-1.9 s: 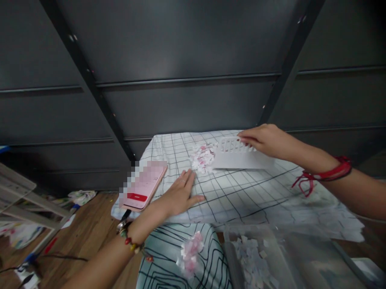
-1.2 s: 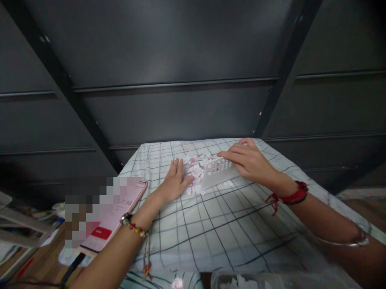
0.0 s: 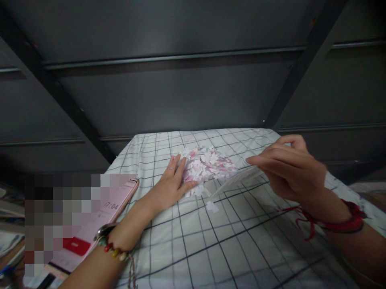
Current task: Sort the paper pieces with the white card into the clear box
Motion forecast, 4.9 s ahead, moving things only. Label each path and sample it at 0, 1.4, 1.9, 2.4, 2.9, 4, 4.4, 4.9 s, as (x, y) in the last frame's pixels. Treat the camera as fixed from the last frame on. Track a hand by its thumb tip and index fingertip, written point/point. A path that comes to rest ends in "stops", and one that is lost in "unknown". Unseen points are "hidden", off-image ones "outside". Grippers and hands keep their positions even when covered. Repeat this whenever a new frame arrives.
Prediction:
white slotted card: (234, 181) (231, 179) (242, 176) (244, 182) (232, 175) (225, 178) (228, 178) (226, 183)
right hand: (260, 162)/(246, 166) (257, 162)/(242, 167) (262, 159)/(251, 164) (260, 164)/(252, 166) (260, 160)/(247, 163) (254, 165)/(240, 169) (259, 163)/(246, 168) (253, 169)/(242, 172)

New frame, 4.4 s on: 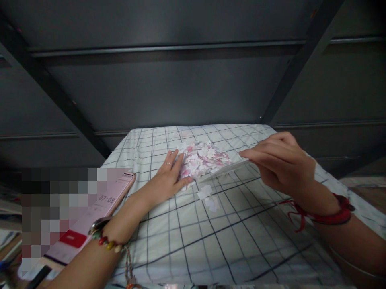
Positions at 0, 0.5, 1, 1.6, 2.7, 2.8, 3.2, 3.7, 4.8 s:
white slotted card: (224, 170) (223, 175) (216, 174) (218, 180) (219, 181) stops
left hand: (193, 178)/(185, 155) (193, 178)/(185, 154) (191, 175)/(184, 154) (194, 181)/(184, 154) (191, 188)/(187, 159) (190, 187)/(188, 159) (189, 186)/(190, 159) stops
right hand: (255, 156)/(242, 161) (249, 162)/(238, 164) (238, 167)/(228, 171) (247, 168)/(235, 169) (250, 170)/(236, 171) (247, 170)/(234, 172) (249, 169)/(236, 170) (249, 172)/(235, 174) (247, 173)/(235, 179)

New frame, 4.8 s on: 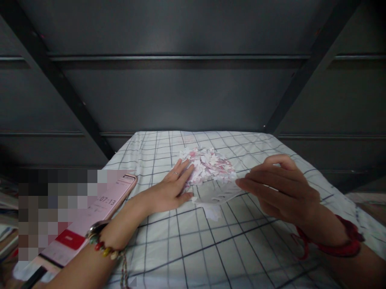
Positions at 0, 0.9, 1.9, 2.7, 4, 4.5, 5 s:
white slotted card: (220, 193) (228, 183) (227, 198) (278, 237) (279, 271) outside (277, 189)
small bunch of white paper pieces: (212, 211) (212, 211) (215, 221) outside outside outside hidden
left hand: (192, 195)/(194, 167) (190, 186)/(193, 165) (195, 211)/(202, 167) (204, 231)/(222, 215) (204, 228)/(222, 210) (204, 229)/(224, 211) (197, 190)/(203, 177)
right hand: (251, 184)/(239, 189) (262, 170)/(247, 176) (253, 182)/(241, 189) (354, 240)/(316, 240) outside/(317, 271) unknown

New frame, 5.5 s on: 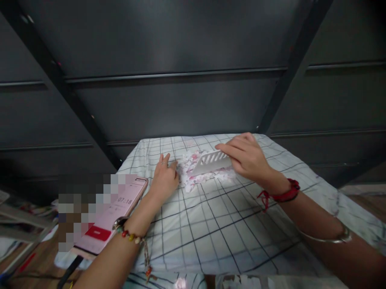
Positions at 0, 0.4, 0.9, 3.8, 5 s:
white slotted card: (212, 163) (232, 159) (244, 158) (264, 159) (254, 163)
pile of pink and white paper pieces: (203, 169) (201, 167) (208, 163) stops
left hand: (173, 172)/(177, 163) (182, 171)/(184, 165) (208, 195)/(213, 181) (202, 190)/(212, 182) (202, 190)/(212, 182)
right hand: (231, 151)/(216, 151) (252, 148)/(235, 148) (261, 146)/(245, 148) (271, 142)/(262, 146) (263, 146)/(249, 149)

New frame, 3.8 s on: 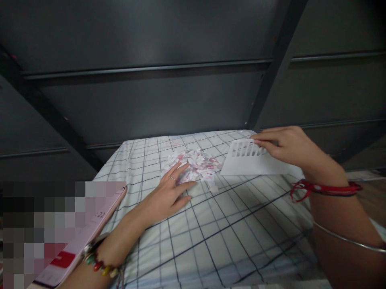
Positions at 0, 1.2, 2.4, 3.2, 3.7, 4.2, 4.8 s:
white slotted card: (251, 158) (240, 163) (243, 163) (238, 158) (239, 164) (244, 162) (245, 163)
right hand: (257, 140)/(248, 144) (248, 145)/(234, 148) (251, 145)/(236, 148) (248, 143)/(235, 144) (249, 145)/(234, 148) (252, 144)/(239, 147) (251, 144)/(237, 147)

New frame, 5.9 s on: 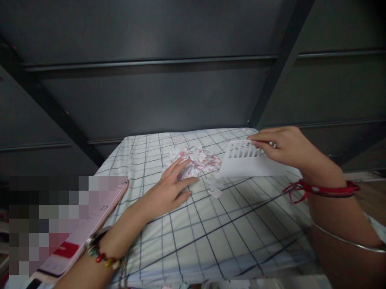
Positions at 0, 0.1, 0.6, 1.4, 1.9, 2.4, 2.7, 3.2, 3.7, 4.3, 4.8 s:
white slotted card: (249, 159) (251, 162) (245, 155) (236, 161) (240, 169) (236, 168) (235, 170) (236, 175) (238, 190) (250, 212) (256, 224)
small bunch of white paper pieces: (215, 187) (215, 187) (215, 187) (215, 187) (222, 196) (224, 200) (224, 200) (224, 200) (224, 200) (234, 213) (234, 221)
left hand: (187, 190)/(199, 182) (187, 191)/(199, 182) (187, 190)/(199, 181) (187, 190)/(199, 182) (187, 191)/(198, 182) (188, 193)/(199, 182) (191, 203)/(201, 188) (191, 209)/(198, 191) (194, 217)/(202, 196) (197, 221)/(208, 200) (196, 223)/(208, 200)
right hand: (255, 141)/(243, 144) (254, 142)/(242, 146) (252, 139)/(240, 140) (245, 144)/(234, 147) (247, 146)/(236, 152) (245, 147)/(234, 151) (244, 149)/(234, 155) (240, 152)/(233, 158) (276, 179)/(257, 186) (298, 193)/(270, 196) (321, 228)/(279, 217)

